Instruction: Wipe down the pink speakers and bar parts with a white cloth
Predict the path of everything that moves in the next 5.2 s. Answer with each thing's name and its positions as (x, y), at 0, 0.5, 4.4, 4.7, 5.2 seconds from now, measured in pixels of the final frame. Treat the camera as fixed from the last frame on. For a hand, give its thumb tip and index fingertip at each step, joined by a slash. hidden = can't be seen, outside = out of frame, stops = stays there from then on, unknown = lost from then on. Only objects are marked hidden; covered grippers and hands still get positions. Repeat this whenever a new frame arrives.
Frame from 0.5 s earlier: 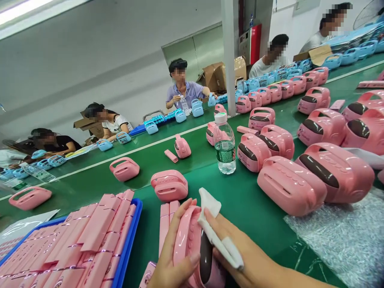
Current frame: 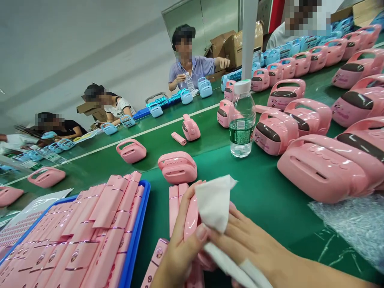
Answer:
white cloth: (216, 210) (217, 211) hidden hidden (243, 204)
pink speaker with handle: (197, 236) (207, 229) (203, 234) (214, 217) (215, 231)
left hand: (204, 224)/(199, 186) (198, 218)/(193, 181) (194, 210)/(192, 203) (197, 204)/(190, 193) (195, 203)/(193, 189)
right hand: (225, 269)/(203, 221) (225, 251)/(205, 208) unknown

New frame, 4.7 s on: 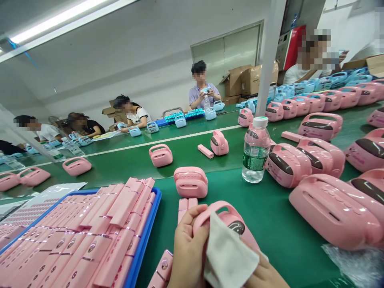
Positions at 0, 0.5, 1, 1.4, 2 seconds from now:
white cloth: hidden (256, 230) (255, 227) (228, 241) (251, 224)
pink speaker with handle: (228, 236) (227, 250) (234, 258) (232, 276) (231, 259)
left hand: (213, 219)/(206, 208) (213, 217)/(209, 205) (195, 218)/(226, 218) (206, 235)/(234, 229) (190, 214)/(225, 217)

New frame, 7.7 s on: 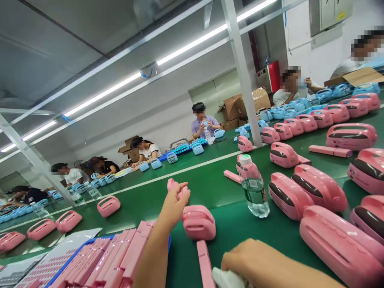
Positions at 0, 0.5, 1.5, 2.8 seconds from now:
white cloth: (227, 279) (258, 222) (238, 278) (254, 282)
pink bar part: (185, 194) (194, 196) stops
left hand: (188, 191)/(189, 186) outside (223, 266)/(227, 259) (235, 275)/(238, 268)
right hand: outside (259, 219)/(259, 228) outside outside/(233, 271)

